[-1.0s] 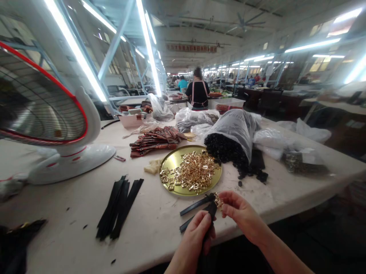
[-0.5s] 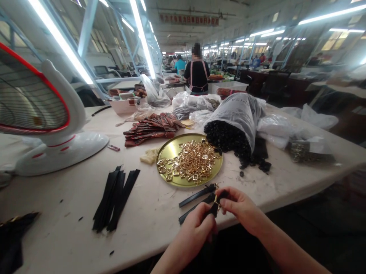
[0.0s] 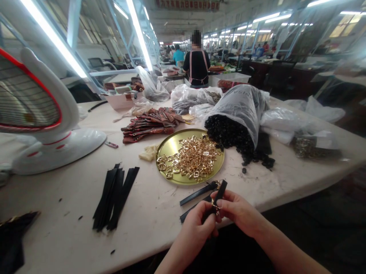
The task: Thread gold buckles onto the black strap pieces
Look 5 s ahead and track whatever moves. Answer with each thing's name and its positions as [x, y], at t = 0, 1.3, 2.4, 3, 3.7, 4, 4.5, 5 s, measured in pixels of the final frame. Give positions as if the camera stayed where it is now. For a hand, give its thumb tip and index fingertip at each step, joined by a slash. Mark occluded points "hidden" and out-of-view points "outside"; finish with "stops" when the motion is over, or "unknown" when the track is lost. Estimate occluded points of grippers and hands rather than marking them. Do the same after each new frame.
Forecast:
black strap piece: [215, 202] [217, 223] [211, 204] [209, 192] [207, 206] [207, 205] [212, 198] [208, 211]
gold buckle: [215, 205] [213, 226] hidden hidden hidden hidden hidden hidden
small black keeper loop: hidden hidden hidden [227, 176] [219, 192] [217, 192] hidden hidden
left hand: [217, 215]/[219, 216] [221, 231]/[214, 237] [215, 208]/[212, 212] [213, 191]/[212, 199] [213, 207]/[214, 212] [211, 206]/[212, 212] unknown
right hand: [217, 204]/[213, 198] [221, 221]/[217, 228] [226, 203]/[222, 209] [228, 179]/[228, 177] [221, 198]/[224, 191] [223, 195]/[221, 190] [215, 200]/[213, 195] [218, 210]/[213, 210]

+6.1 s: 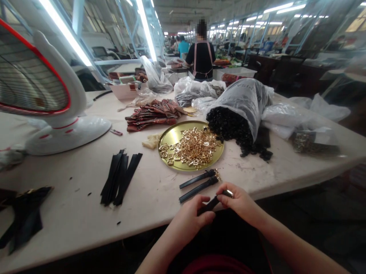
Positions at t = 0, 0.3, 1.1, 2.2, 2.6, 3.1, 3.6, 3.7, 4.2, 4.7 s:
black strap piece: [209, 206] [207, 203] [214, 209] [214, 205] [213, 204] [209, 215] [200, 226] [198, 224] [196, 209] [188, 217]
gold buckle: [228, 193] [225, 195] [227, 204] [226, 203] [225, 201] [226, 202] [226, 204] [225, 204] [224, 203] hidden
left hand: [211, 215]/[211, 203] [206, 214]/[210, 214] [213, 213]/[213, 214] [214, 210]/[215, 209] [215, 208]/[214, 206] [212, 206]/[216, 205] [216, 207]/[213, 210] [215, 204]/[211, 209] [216, 212]/[213, 202] [216, 216]/[214, 205]
right hand: [219, 197]/[219, 196] [213, 199]/[213, 198] [218, 210]/[216, 210] [218, 204]/[218, 204] [219, 205]/[215, 202] [218, 208]/[217, 206] [217, 209]/[218, 207] [216, 208]/[217, 207] [216, 205]/[214, 206] [215, 208]/[214, 209]

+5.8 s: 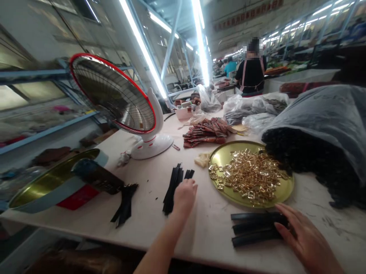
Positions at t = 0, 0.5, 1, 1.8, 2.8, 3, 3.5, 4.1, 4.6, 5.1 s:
black strap piece: [188, 178] [218, 193] [272, 257] [297, 252] outside outside [310, 272] [302, 254] [270, 215] [253, 208]
small black keeper loop: hidden hidden hidden [333, 200] [343, 247] [346, 253] [319, 243] [307, 250] hidden hidden
left hand: [204, 189]/[205, 190] [211, 190]/[212, 192] [279, 270]/[270, 257] [304, 242]/[310, 235] outside outside [310, 266]/outside [304, 257]/outside [273, 218]/[275, 227] [262, 208]/[261, 220]
right hand: [278, 228]/[277, 208] [293, 234]/[286, 219] [344, 258]/[327, 246] [335, 202]/[332, 201] [347, 247]/[337, 237] [353, 252]/[335, 238] [327, 244]/[326, 249] [314, 249]/[305, 238] [286, 218]/[281, 213] [276, 180]/[275, 181]

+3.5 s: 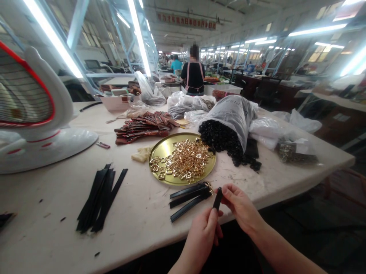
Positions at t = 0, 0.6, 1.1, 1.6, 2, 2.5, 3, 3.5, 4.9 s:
black strap piece: [216, 212] [213, 203] [197, 186] [185, 185] [191, 203] [196, 208] [207, 200] [204, 198] [207, 204]
small black keeper loop: [220, 191] [215, 199] hidden hidden hidden hidden hidden hidden hidden
gold buckle: hidden hidden hidden [202, 159] [200, 192] [209, 205] [206, 199] [200, 201] [200, 203]
left hand: [216, 208]/[223, 215] [213, 204]/[216, 215] [198, 187]/[200, 194] [190, 182]/[190, 192] [202, 190]/[202, 195] [206, 201]/[208, 209] [206, 207]/[209, 216] [206, 202]/[204, 211] [207, 206]/[204, 216]
right hand: [223, 189]/[223, 193] [218, 196]/[215, 192] [206, 184]/[204, 182] [204, 160]/[203, 161] [208, 196]/[203, 190] [209, 212]/[202, 202] [207, 204]/[205, 195] [207, 198]/[206, 202] [209, 207]/[206, 211]

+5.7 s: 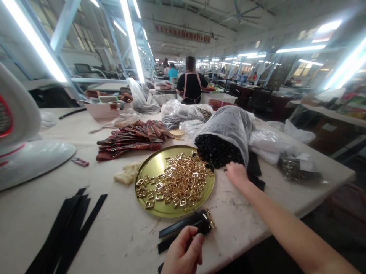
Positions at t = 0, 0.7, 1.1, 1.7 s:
black strap piece: [200, 228] [201, 262] [210, 263] [206, 262]
gold buckle: hidden hidden [205, 270] [203, 263]
small black keeper loop: [225, 169] [212, 255] [217, 251] hidden
left hand: [203, 231]/[201, 241] [207, 266]/[206, 273] [212, 273]/[212, 256] [211, 261]/[202, 238]
right hand: [219, 170]/[223, 173] [217, 263]/[206, 259] [219, 265]/[212, 255] [221, 244]/[215, 259]

